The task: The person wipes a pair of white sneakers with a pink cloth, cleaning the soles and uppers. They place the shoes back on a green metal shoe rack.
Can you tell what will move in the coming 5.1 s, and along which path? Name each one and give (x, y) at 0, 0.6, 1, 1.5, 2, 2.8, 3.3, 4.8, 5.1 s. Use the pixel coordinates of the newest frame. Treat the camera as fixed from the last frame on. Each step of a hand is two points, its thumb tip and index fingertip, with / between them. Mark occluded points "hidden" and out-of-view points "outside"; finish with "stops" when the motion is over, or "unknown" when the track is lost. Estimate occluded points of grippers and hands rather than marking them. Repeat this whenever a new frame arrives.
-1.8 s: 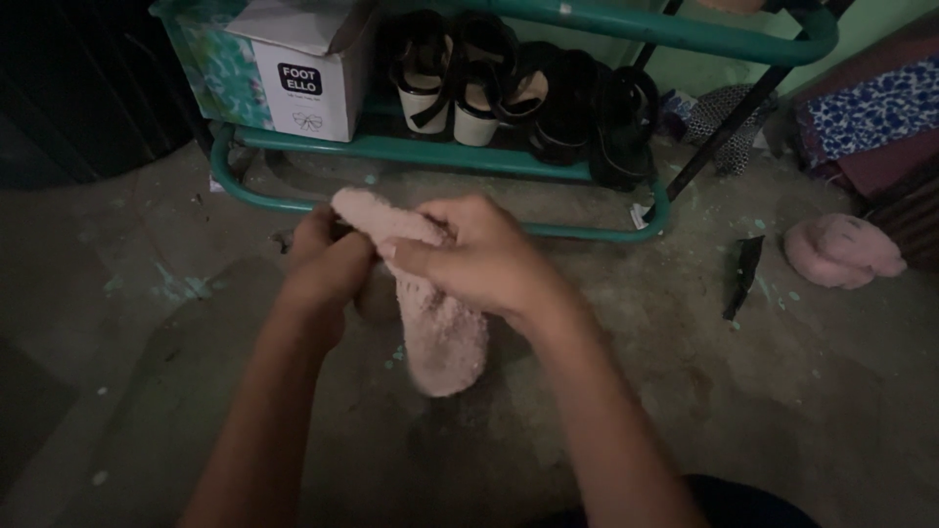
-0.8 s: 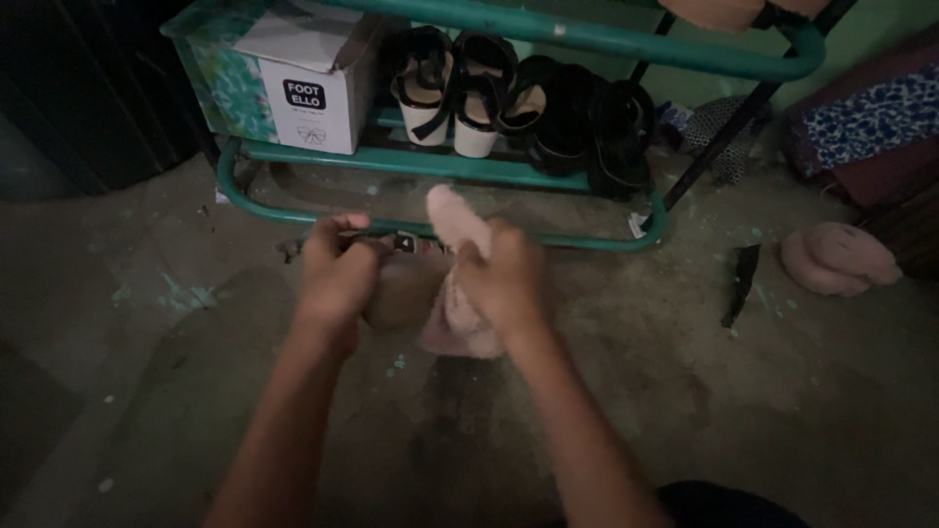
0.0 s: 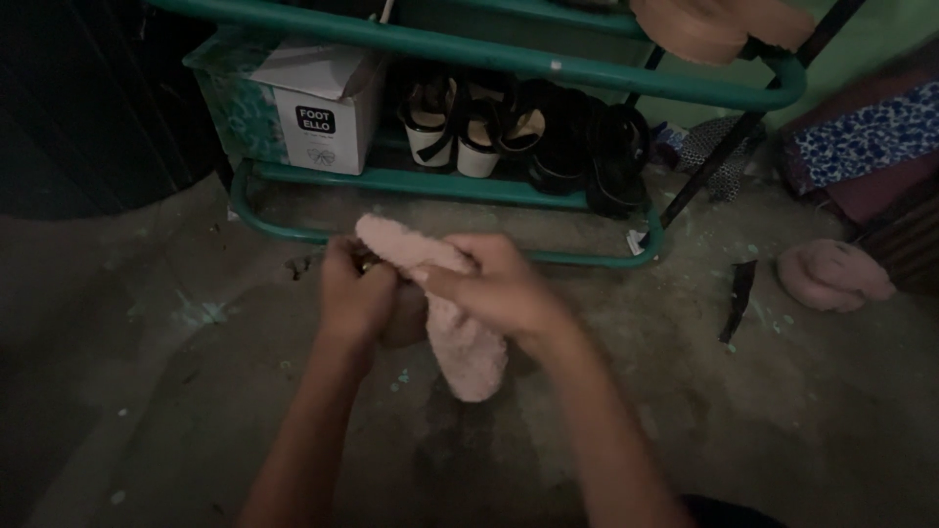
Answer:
pink cloth: (458, 320) (467, 320) (460, 327) (437, 287) (452, 294) (461, 314) (466, 331) (492, 299) (550, 216)
small bottle with black and gold top: (403, 308) (412, 303) (417, 309) (414, 307) (419, 305) (412, 296) (418, 296) (444, 266) (508, 92)
left hand: (390, 263)/(373, 238) (415, 264)/(396, 251) (433, 317)/(421, 270) (416, 319)/(398, 277) (429, 316)/(396, 272) (424, 315)/(403, 263) (429, 314)/(398, 259) (426, 272)/(406, 257) (526, 69)/(466, 59)
right hand: (421, 272)/(420, 267) (462, 277)/(475, 260) (441, 291)/(452, 268) (419, 277)/(428, 251) (436, 276)/(443, 251) (424, 282)/(439, 277) (446, 280)/(453, 288) (469, 257)/(480, 241) (516, 95)/(526, 121)

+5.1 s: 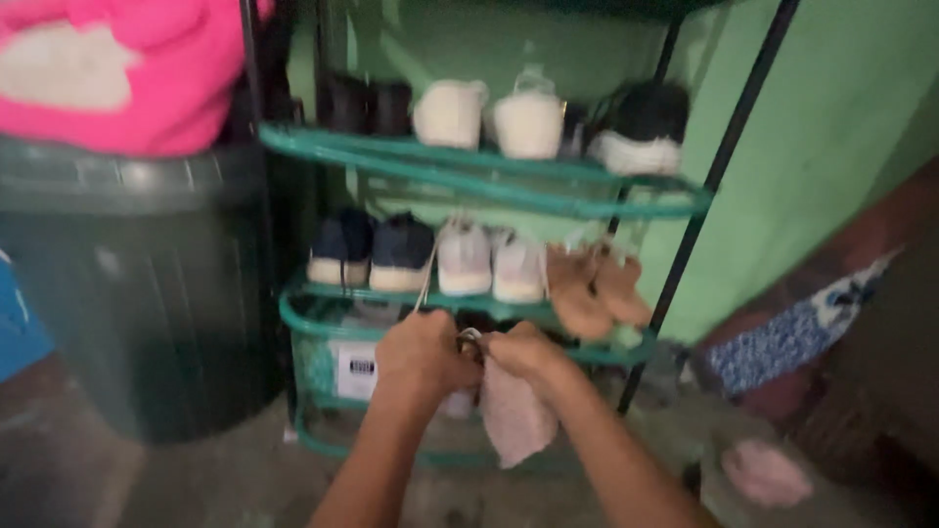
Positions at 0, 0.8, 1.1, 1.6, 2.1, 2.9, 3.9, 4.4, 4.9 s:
pink cloth: (514, 411) (663, 164) (633, 127) (562, 121) (581, 95) (581, 95) (581, 95) hidden hidden
small bottle with black and gold top: (465, 370) (494, 90) outside outside outside outside hidden hidden hidden
left hand: (473, 358)/(447, 349) outside outside (512, 21)/outside (501, 78)/(487, 31) (463, 131)/(457, 111) (485, 165)/(474, 135) (499, 173)/(496, 130) (445, 440)/(447, 381)
right hand: (480, 344)/(488, 355) (643, 52)/(627, 83) (620, 43)/(632, 61) (561, 109)/(603, 46) (524, 106)/(546, 59) (517, 128)/(539, 86) (530, 152)/(556, 120) (527, 155)/(540, 128) (472, 383)/(476, 330)

